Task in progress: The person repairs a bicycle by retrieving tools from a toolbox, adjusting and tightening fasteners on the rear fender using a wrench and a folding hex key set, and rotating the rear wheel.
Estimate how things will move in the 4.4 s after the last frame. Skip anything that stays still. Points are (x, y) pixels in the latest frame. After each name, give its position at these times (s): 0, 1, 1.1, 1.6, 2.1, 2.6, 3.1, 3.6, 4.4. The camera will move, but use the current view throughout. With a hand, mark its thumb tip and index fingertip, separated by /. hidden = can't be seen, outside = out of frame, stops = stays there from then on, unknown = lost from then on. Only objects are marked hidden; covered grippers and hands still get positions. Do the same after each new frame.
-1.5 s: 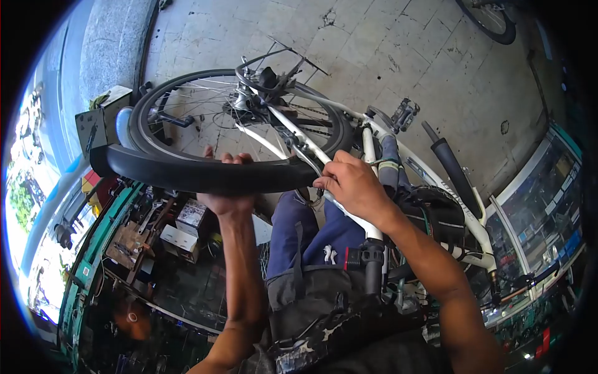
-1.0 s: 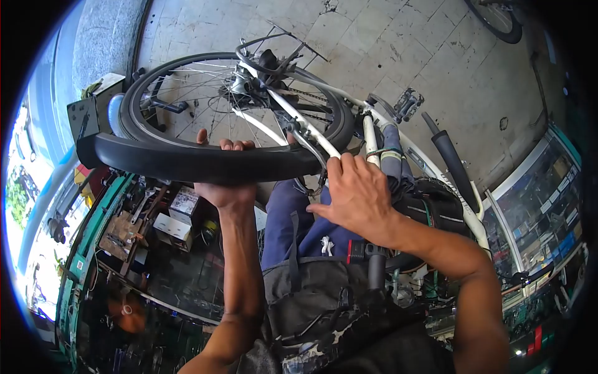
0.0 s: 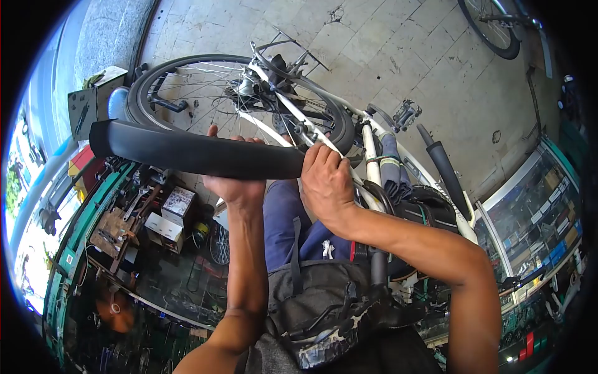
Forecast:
white bicycle: (353, 161) (355, 167) (355, 166) (362, 163) (355, 169) (352, 167) (354, 171) (356, 173) (367, 171)
black bicycle fender: (206, 156) (213, 161) (213, 159) (218, 161) (207, 154) (201, 146) (202, 148) (206, 149) (213, 150)
left hand: (206, 151)/(216, 128) (209, 155)/(220, 132) (225, 163)/(234, 148) (293, 175)/(300, 143) (304, 161)/(316, 135) (307, 161)/(319, 142) (310, 162)/(314, 144) (311, 158)/(315, 147) (313, 181)/(336, 156)
right hand: (316, 166)/(326, 145) (319, 171)/(328, 148) (319, 172)/(327, 148) (318, 166)/(325, 160) (318, 174)/(325, 161) (313, 182)/(322, 170) (332, 175)/(335, 172) (332, 180)/(343, 185) (342, 172)/(344, 181)

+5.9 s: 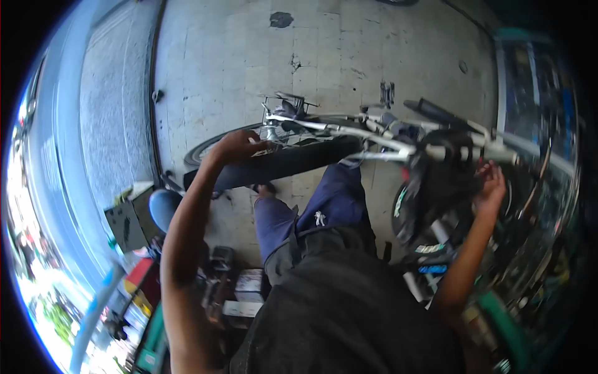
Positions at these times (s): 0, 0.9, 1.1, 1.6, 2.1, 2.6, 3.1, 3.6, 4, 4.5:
white bicycle: (374, 142) (339, 136) (324, 142) (346, 135) (350, 139) (331, 153) stops
black bicycle fender: (276, 165) (272, 160) (267, 162) (267, 137) (283, 172) (297, 229) (297, 233) (299, 225) (299, 228) (303, 233)
left hand: (270, 142)/(257, 144) (270, 148)/(272, 157) (269, 146)/(270, 156) (278, 146)/(275, 160) (258, 158)/(261, 161) (268, 103)/(267, 111) (275, 107)/(276, 112) (271, 120)/(272, 116) (262, 117)/(269, 115) (269, 108)/(269, 111)
right hand: (494, 170)/(487, 163) (281, 181)/(276, 183) (266, 168)/(275, 168) (269, 147)/(272, 154) (280, 149)/(273, 153) (283, 155)/(275, 156) (282, 155)/(273, 158) (281, 153)/(273, 157) (277, 163)/(274, 158) (277, 161)/(274, 159)

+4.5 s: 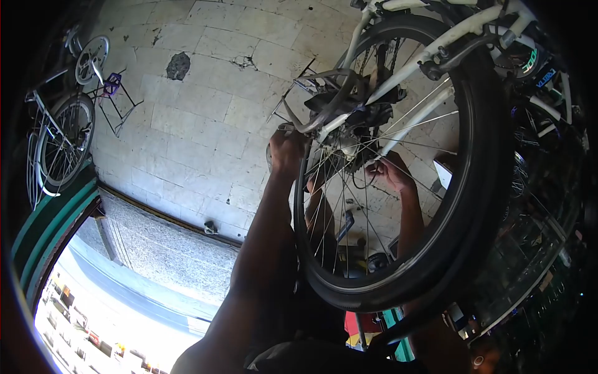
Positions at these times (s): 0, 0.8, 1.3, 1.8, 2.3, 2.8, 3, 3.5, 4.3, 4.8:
black bicycle fender: (493, 206) (497, 214) (494, 208) (509, 205) (514, 199) (519, 192) (518, 199) (521, 194) (522, 190) (524, 187)
left hand: (299, 129)/(303, 129) (299, 130)/(300, 129) (302, 132)/(305, 132) (300, 132)/(309, 127) (302, 131)/(309, 131) (302, 124)/(307, 124) (301, 122)/(311, 123) (302, 122)/(310, 124) (299, 130)/(301, 124) (313, 131)/(320, 117)

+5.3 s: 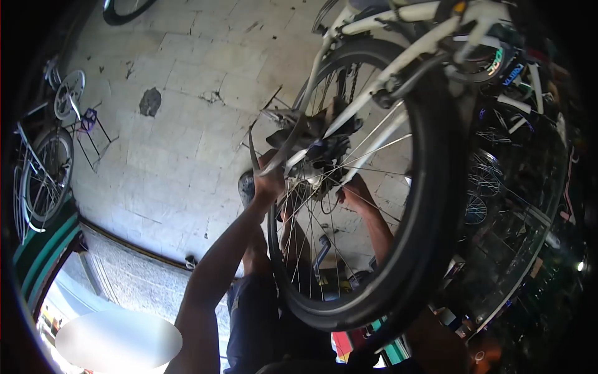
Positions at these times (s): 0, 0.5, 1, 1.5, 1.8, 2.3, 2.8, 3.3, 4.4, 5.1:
white bicycle: (392, 84) (471, 44) (461, 39) (452, 35) (455, 39) (454, 36) (457, 35) (436, 38) (467, 44) (464, 36)
black bicycle fender: (448, 215) (433, 242) (445, 244) (456, 246) (456, 256) (446, 278) (436, 290) (417, 280) (422, 294) (429, 290)
left hand: (279, 166)/(282, 153) (378, 204)/(382, 179) (475, 27)/(485, 36) (447, 56)/(445, 52) (453, 63)/(440, 50) (439, 58)/(427, 53) (433, 63)/(417, 49) (416, 53)/(401, 45) (450, 57)/(428, 43) (454, 56)/(430, 42)
right hand: (337, 176)/(336, 184) (450, 163)/(438, 165) (415, 55)/(461, 119) (449, 57)/(461, 104) (454, 58)/(461, 101) (472, 67)/(467, 90) (476, 85)/(462, 89) (429, 59)/(453, 106) (449, 69)/(466, 105) (449, 63)/(458, 93)

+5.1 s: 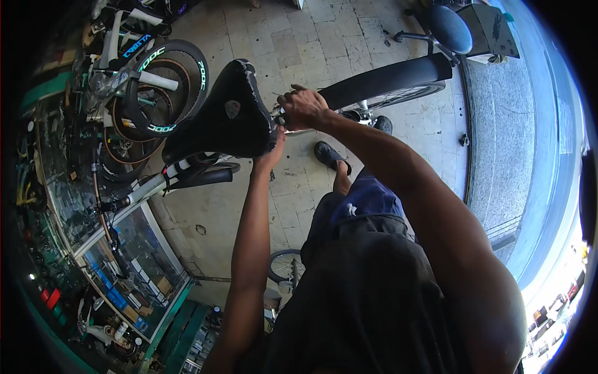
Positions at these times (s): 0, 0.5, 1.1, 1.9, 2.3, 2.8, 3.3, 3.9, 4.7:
white bicycle: (266, 129) (265, 130) (263, 131) (264, 131) (263, 133) (263, 132) (258, 131) (250, 139) (257, 134)
left hand: (284, 126)/(283, 132) (288, 128)/(283, 130) (286, 130)/(281, 134) (282, 116)/(279, 115) (284, 124)/(279, 125) (286, 129)/(281, 127) (285, 129)/(278, 130) (284, 133)/(276, 132) (287, 139)/(283, 130)
right hand: (287, 123)/(288, 107) (288, 123)/(288, 106) (289, 123)/(288, 108) (285, 122)/(285, 111) (289, 127)/(285, 113) (288, 126)/(287, 92) (294, 130)/(291, 105) (293, 124)/(289, 109) (326, 159)/(329, 143)

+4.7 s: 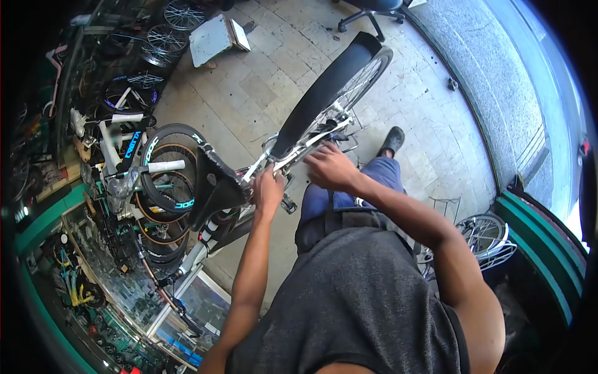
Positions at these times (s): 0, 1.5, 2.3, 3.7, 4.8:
white bicycle: (262, 178) hidden (308, 111) stops
left hand: (279, 173)/(273, 167) outside outside outside outside
right hand: (314, 175)/(309, 161) (511, 53)/(509, 57) outside outside outside

